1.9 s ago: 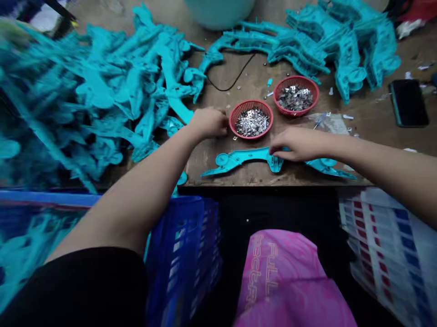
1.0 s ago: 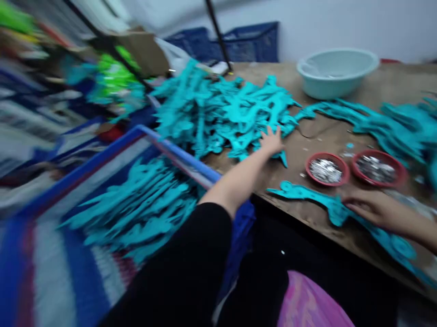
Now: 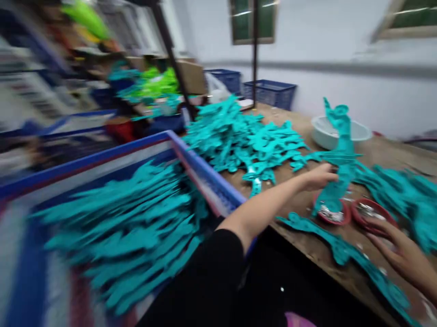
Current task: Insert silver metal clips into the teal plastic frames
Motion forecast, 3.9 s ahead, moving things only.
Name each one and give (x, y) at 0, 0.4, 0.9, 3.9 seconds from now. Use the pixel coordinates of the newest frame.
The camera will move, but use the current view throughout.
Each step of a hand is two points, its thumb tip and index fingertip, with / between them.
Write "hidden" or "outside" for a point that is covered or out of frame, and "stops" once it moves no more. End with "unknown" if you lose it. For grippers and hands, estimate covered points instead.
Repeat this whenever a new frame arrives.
teal curved plastic frame: (343, 159) (383, 157) (372, 214) hidden
left hand: (349, 180)/(352, 178) (392, 207)/(391, 189) (373, 224)/(397, 221) (327, 208)/(330, 214)

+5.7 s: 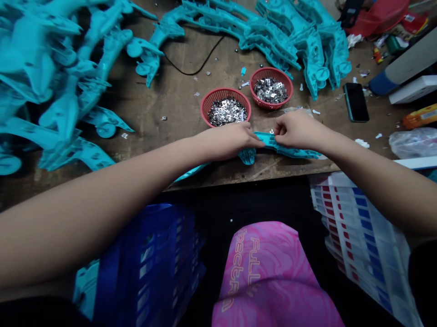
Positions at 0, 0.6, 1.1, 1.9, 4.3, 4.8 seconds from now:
teal curved plastic frame: (249, 153) (247, 149) (258, 146) stops
small silver metal clip: (272, 133) (254, 126) hidden hidden hidden hidden
right hand: (279, 138)/(275, 139) (259, 129)/(251, 132) (271, 132)/(266, 138) (300, 117)/(290, 113) unknown

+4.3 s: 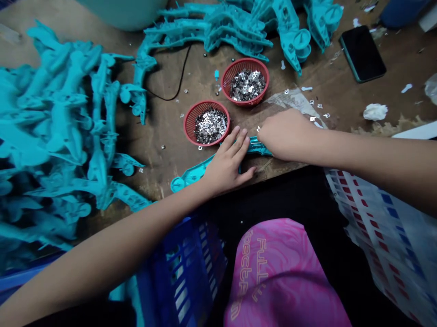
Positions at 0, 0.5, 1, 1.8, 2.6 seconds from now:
teal curved plastic frame: (250, 149) (246, 149) (250, 148) (247, 148) (231, 156)
left hand: (250, 168)/(254, 135) (244, 167)/(254, 137) (245, 163)/(254, 136) (244, 163)/(252, 144) (204, 157)/(188, 155)

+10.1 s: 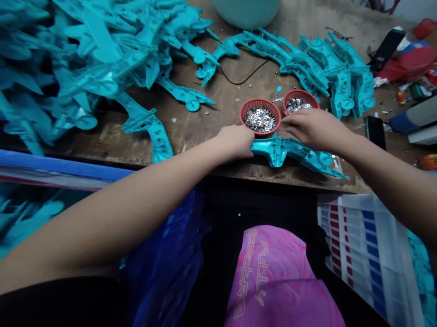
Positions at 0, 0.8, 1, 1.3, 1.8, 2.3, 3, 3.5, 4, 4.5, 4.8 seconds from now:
small silver metal clip: hidden hidden (303, 106) (303, 133) (309, 143) (307, 138) (307, 137) hidden hidden hidden hidden
left hand: (250, 156)/(248, 145) (254, 158)/(243, 148) (254, 154)/(244, 145) (253, 153)/(244, 143) (247, 155)/(242, 144) (244, 154)/(239, 141) (243, 153)/(239, 142) (247, 155)/(239, 146) (247, 108)/(246, 110) (248, 118)/(245, 118) (249, 119)/(245, 121)
right hand: (285, 132)/(277, 122) (302, 108)/(299, 108) (306, 106)/(301, 104) (306, 129)/(300, 134) (302, 140)/(301, 144) (300, 147)/(307, 148) (309, 145)/(307, 149) (310, 150)/(304, 152) (304, 155)/(303, 155) (300, 158)/(301, 156) (300, 157)/(301, 157)

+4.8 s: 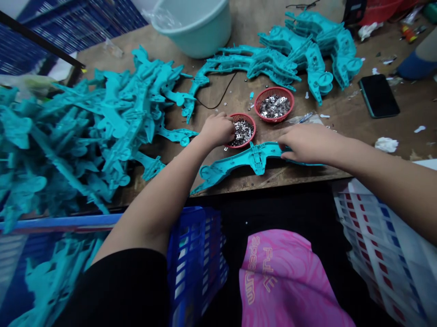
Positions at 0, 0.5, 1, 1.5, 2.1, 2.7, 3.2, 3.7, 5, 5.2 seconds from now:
teal curved plastic frame: (257, 158) (257, 158) (253, 164) (253, 164) (272, 157) (272, 153) (272, 154) stops
thin metal tool: (302, 119) (302, 119) hidden hidden hidden (293, 126) (289, 142) (289, 143) (314, 98) (299, 117)
right hand: (285, 156)/(285, 154) (282, 149)/(281, 146) (271, 130)/(260, 127) (262, 153)/(265, 148) (279, 146)/(280, 149) (308, 117)/(307, 120) (304, 142)/(303, 142) (301, 149)/(301, 149) (305, 124)/(304, 123) (287, 136)/(290, 135)

